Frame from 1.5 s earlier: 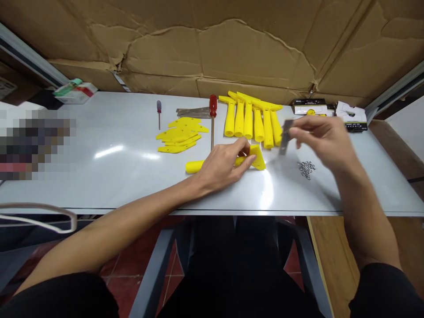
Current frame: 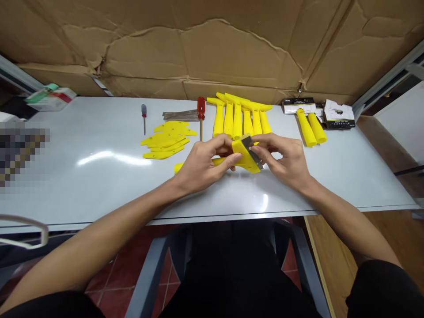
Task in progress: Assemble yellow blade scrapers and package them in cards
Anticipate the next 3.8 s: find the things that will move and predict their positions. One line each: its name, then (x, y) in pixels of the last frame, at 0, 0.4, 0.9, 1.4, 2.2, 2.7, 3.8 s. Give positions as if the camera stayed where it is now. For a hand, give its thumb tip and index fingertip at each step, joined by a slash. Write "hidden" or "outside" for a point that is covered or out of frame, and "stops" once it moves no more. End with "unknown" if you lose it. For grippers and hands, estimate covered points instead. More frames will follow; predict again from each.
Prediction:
yellow scraper handle: (224, 162) (223, 162) (221, 161) (222, 162) (218, 152) (217, 152) (215, 146)
metal scraper blade: (253, 153) (251, 153) (251, 152) (250, 153) (240, 139) stops
left hand: (246, 156)/(236, 156) (248, 156)/(235, 156) (247, 156)/(232, 155) (248, 159)/(235, 158) (241, 142)/(230, 144) (241, 145)/(230, 145) (232, 143)/(219, 132)
right hand: (253, 150)/(250, 142) (250, 152)/(244, 149) (253, 154)/(248, 151) (252, 156)/(247, 152) (244, 162)/(237, 137) (245, 159)/(237, 142) (301, 162)/(301, 161)

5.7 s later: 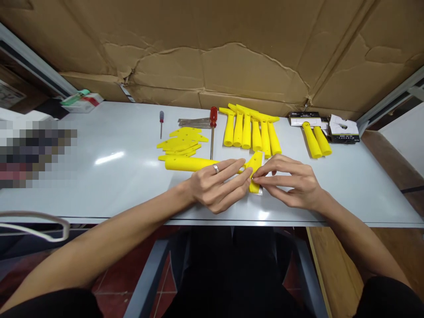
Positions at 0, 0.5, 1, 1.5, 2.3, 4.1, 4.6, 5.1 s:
yellow scraper handle: (215, 166) (212, 166) (212, 166) (213, 165) (218, 169) (222, 177) stops
metal scraper blade: (262, 173) (262, 169) (262, 166) (260, 166) (263, 179) (253, 170) stops
large red-handled screwdriver: (213, 128) (213, 128) (213, 128) (213, 128) (213, 129) hidden hidden (242, 119)
small metal screw: (253, 178) (253, 176) (252, 176) (251, 171) (253, 182) (241, 164) stops
left hand: (239, 189)/(249, 190) (237, 187)/(247, 191) (239, 190)/(247, 191) (245, 180)/(249, 177) (246, 191)/(249, 188) (244, 171)/(241, 165) (246, 171)/(242, 166) (242, 166)/(240, 166)
right hand: (265, 186)/(254, 184) (270, 183)/(254, 182) (269, 184)/(255, 180) (274, 172)/(262, 170) (211, 124)/(211, 116) unknown

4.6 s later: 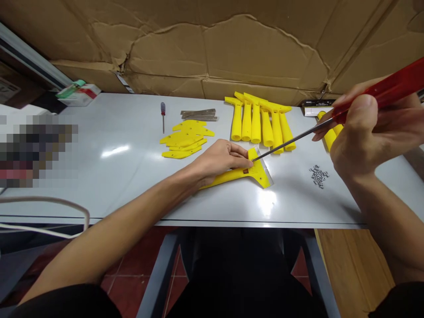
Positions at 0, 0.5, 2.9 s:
left hand: (259, 169)/(253, 164) (253, 164)/(252, 163) (253, 165)/(251, 152)

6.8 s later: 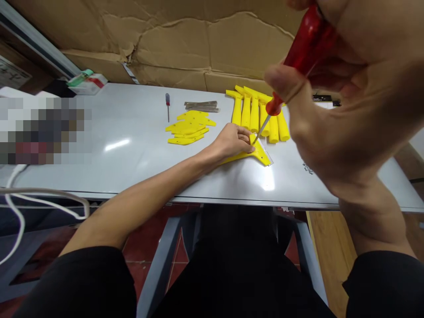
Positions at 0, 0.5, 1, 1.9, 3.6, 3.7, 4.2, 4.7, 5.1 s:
yellow scraper handle: hidden (236, 141) (237, 134) (234, 138) (234, 155) (235, 153) (236, 155) (236, 155) (234, 160)
metal scraper blade: hidden (268, 127) (263, 117) (259, 113) (260, 149) (261, 148) (262, 150) (264, 150) (268, 158)
large red-handled screwdriver: hidden (364, 113) (299, 161) (293, 164) hidden hidden hidden hidden (327, 128)
small metal screw: hidden (253, 122) (249, 115) (246, 114) (249, 146) (250, 145) (251, 147) (253, 146) (259, 151)

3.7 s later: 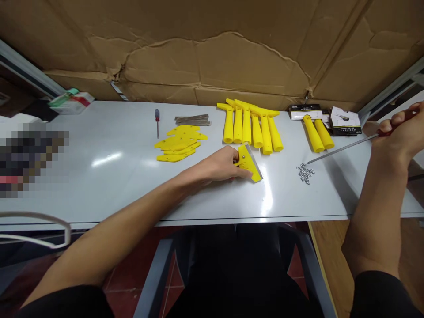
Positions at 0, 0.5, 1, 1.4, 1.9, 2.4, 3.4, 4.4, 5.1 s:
metal scraper blade: (254, 162) (256, 164) (258, 163) (262, 171) (262, 177) stops
large red-handled screwdriver: hidden hidden hidden (319, 138) (313, 134) stops
small metal screw: (243, 158) (245, 161) (247, 160) (253, 164) (253, 165) stops
small metal screw: hidden hidden hidden (265, 170) (259, 155) (255, 150) (254, 149) stops
left hand: (258, 179)/(239, 173) (257, 179)/(240, 175) (260, 176)/(247, 167) (256, 174)/(258, 150) (260, 157)/(256, 160) (256, 147)/(251, 150) (252, 151)/(255, 156) stops

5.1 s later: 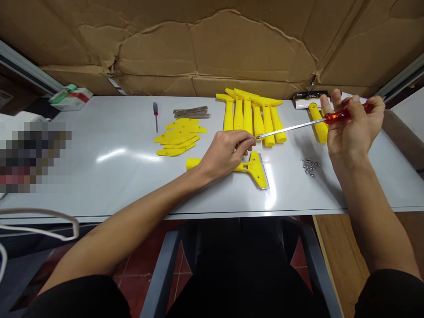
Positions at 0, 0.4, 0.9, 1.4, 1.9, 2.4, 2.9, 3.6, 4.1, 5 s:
metal scraper blade: (264, 170) (264, 170) (264, 170) (264, 170) (264, 170) (264, 170) (265, 173) (264, 172) (263, 172) (272, 177)
large red-handled screwdriver: (321, 121) (320, 121) (322, 122) (321, 107) (342, 98) (334, 122) (325, 126) (325, 130) (335, 136) (337, 137)
small metal screw: (256, 138) (256, 139) (256, 141) (248, 128) (261, 111) (262, 174) (258, 176) (257, 178) (260, 178) (266, 186)
left hand: (253, 140)/(254, 150) (253, 141)/(254, 150) (254, 144)/(257, 147) (248, 129)/(249, 137) (243, 142)/(243, 144) (238, 147)/(242, 143) (249, 170)/(257, 165) (252, 174)/(258, 172) (253, 170)/(256, 176) (256, 176)/(263, 183)
right hand: (354, 97)/(366, 102) (350, 100)/(364, 102) (356, 97)/(365, 99) (358, 88)/(377, 71) (407, 74)/(399, 77) (396, 75)/(403, 59) (378, 85)/(391, 59) (379, 94)/(407, 55) (401, 96)/outside (350, 127)/outside

